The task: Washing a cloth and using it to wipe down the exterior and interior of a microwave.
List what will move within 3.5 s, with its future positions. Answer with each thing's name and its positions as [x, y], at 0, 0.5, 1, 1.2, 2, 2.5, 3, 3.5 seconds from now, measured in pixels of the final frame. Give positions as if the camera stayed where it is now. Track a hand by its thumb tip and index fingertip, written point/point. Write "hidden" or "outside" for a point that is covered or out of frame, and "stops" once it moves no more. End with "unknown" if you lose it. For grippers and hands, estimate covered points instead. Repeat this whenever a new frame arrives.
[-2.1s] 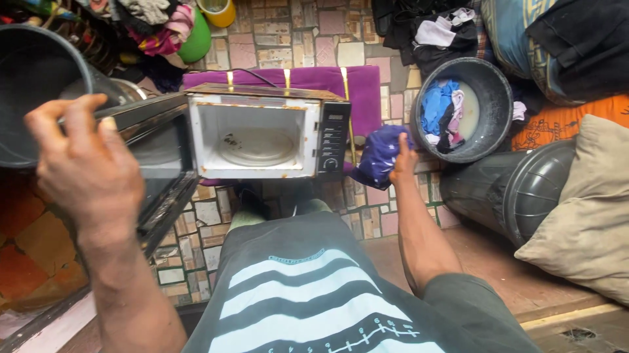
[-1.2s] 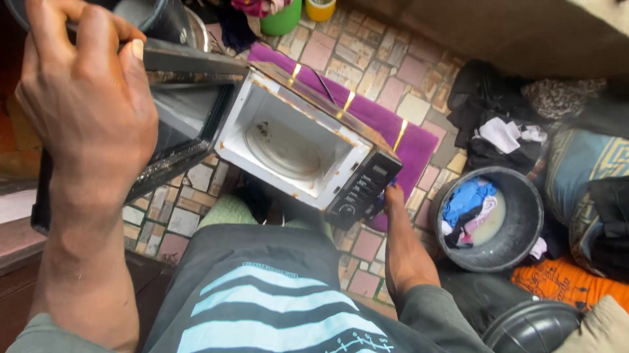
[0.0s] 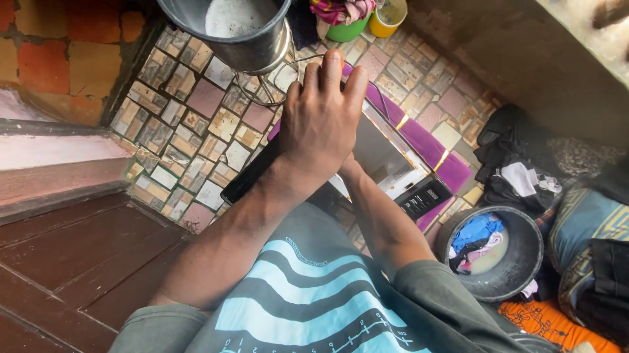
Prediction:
glass turntable plate: hidden hidden hidden hidden [352, 162] [453, 208] [503, 266] [493, 200]
microwave with black door: [378, 157] [373, 150] [372, 160] [374, 158] [379, 166] [382, 165] [417, 180] [438, 178]
left hand: [353, 89]/[349, 78] [342, 85]/[337, 80] [343, 81]/[338, 75] [343, 74]/[337, 73] [367, 52]/[367, 28] [392, 42]/[386, 17] [412, 39]/[408, 25] [427, 60]/[418, 60]
right hand: [311, 128]/[309, 107] [295, 123]/[298, 103] [315, 143]/[320, 134] [334, 151]/[343, 149] [368, 179]/[376, 166] [481, 224]/[491, 211] [519, 286]/[529, 285] [492, 220]/[499, 217]

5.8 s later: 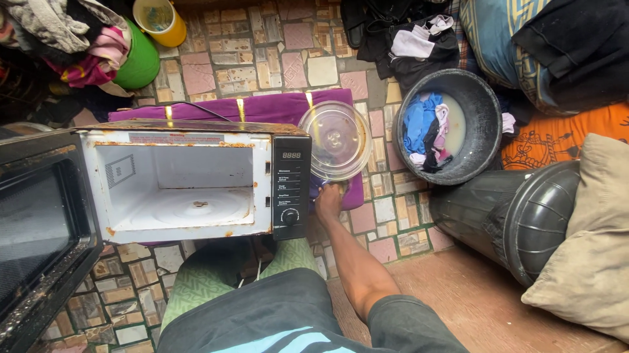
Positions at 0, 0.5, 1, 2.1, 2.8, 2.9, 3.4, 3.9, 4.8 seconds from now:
purple patterned cloth: [317, 185] [318, 193] [328, 239] [257, 185] [267, 181] [267, 182] [262, 205] [258, 134] [266, 135]
microwave with black door: hidden hidden [182, 186] [70, 243] [151, 203] [185, 180] [207, 171] [207, 164] [204, 165]
right hand: [320, 188]/[323, 190] [313, 212]/[315, 213] [335, 243]/[343, 238] [260, 196]/[269, 166] [263, 190]/[277, 156] [263, 188]/[277, 154] [285, 221]/[275, 184] [290, 157]/[271, 118] [299, 152]/[275, 121]

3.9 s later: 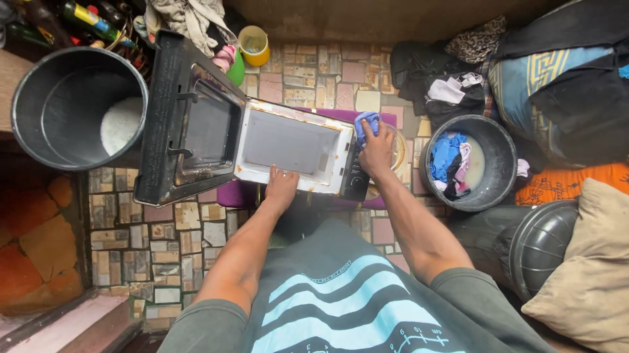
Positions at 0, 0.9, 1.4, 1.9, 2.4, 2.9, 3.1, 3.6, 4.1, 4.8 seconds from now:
purple patterned cloth: [367, 126] [367, 128] [376, 180] [383, 155] [373, 181] [374, 156] [354, 184] [344, 127] [332, 180] [331, 191]
left hand: [290, 183]/[293, 178] [292, 186]/[291, 175] [289, 185]/[292, 178] [289, 187]/[293, 176] [290, 186]/[294, 177] [290, 185]/[295, 177] [290, 186]/[295, 177] [290, 186]/[294, 177] [290, 185]/[294, 178] [270, 182]/[268, 174]
right hand: [369, 150]/[362, 122] [374, 148]/[362, 125] [347, 187]/[344, 181] [345, 160]/[346, 151] [334, 178]/[336, 176] [343, 151]/[342, 141] [331, 188]/[331, 179] [342, 138]/[340, 124] [331, 195]/[331, 179] [325, 207]/[331, 184]

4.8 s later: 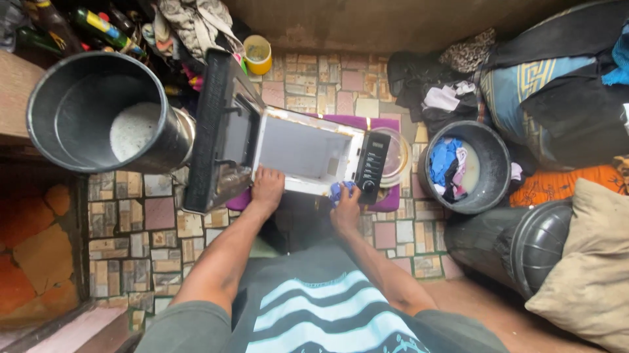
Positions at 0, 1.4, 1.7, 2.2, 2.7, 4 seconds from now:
purple patterned cloth: [342, 191] [287, 196] [316, 193] [322, 186] [294, 178] [290, 184]
right hand: [336, 207]/[342, 185] [291, 195]/[296, 178] [328, 190]/[335, 182] [338, 191]/[352, 185] [295, 198]/[302, 173] [296, 193]/[296, 181]

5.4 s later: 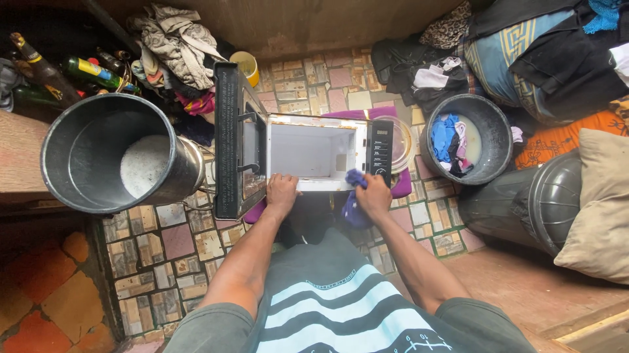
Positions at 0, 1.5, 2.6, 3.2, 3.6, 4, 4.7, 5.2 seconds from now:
purple patterned cloth: [355, 198] [380, 168] [393, 193] [391, 149] [385, 129] [388, 131] [385, 130] [372, 172]
left hand: [300, 195]/[294, 184] [299, 193]/[297, 177] [332, 192]/[329, 180] [334, 189]/[335, 180] [346, 194]/[348, 176] [398, 194]/[387, 170] [334, 201]/[322, 181] [320, 193]/[321, 184]
right hand: [357, 187]/[361, 177] [372, 182]/[382, 156] [398, 211]/[389, 198] [396, 161]/[390, 145] [390, 141]/[383, 126] [391, 143]/[385, 126] [388, 143]/[383, 126] [380, 184]/[368, 176]

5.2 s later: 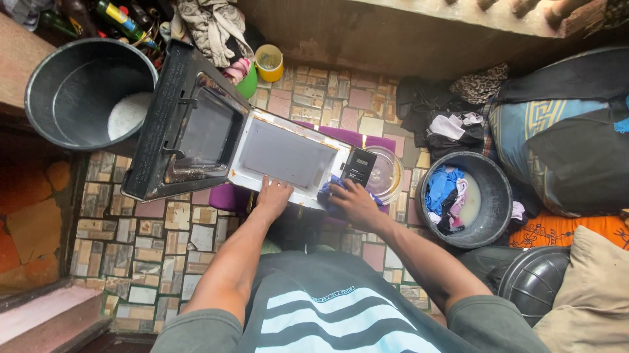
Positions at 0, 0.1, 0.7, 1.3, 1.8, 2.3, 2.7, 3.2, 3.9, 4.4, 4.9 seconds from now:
purple patterned cloth: [336, 194] [336, 181] [337, 179] [364, 157] [364, 189] [354, 142] [350, 144] [351, 145] [276, 132] [283, 136] [317, 160]
microwave with black door: [295, 162] [295, 161] [297, 161] [295, 161] [295, 160] [294, 160] [295, 166] [284, 187] [259, 184] [247, 177] [250, 170]
left hand: [284, 198]/[288, 190] [283, 200]/[288, 191] [283, 197]/[290, 185] [281, 194]/[287, 188] [283, 193]/[288, 187] [283, 191]/[284, 187] [298, 179]/[290, 160] [222, 138]/[169, 102] [196, 136]/[184, 74] [177, 127]/[158, 68] [175, 135]/[161, 71]
right hand: [341, 209]/[330, 197] [342, 201]/[334, 188] [346, 191]/[335, 178] [367, 183]/[359, 154] [359, 211]/[370, 182] [359, 162]/[355, 134] [354, 162]/[347, 136] [355, 161]/[348, 137] [284, 149]/[272, 123] [289, 149]/[283, 127] [319, 157]/[329, 140]

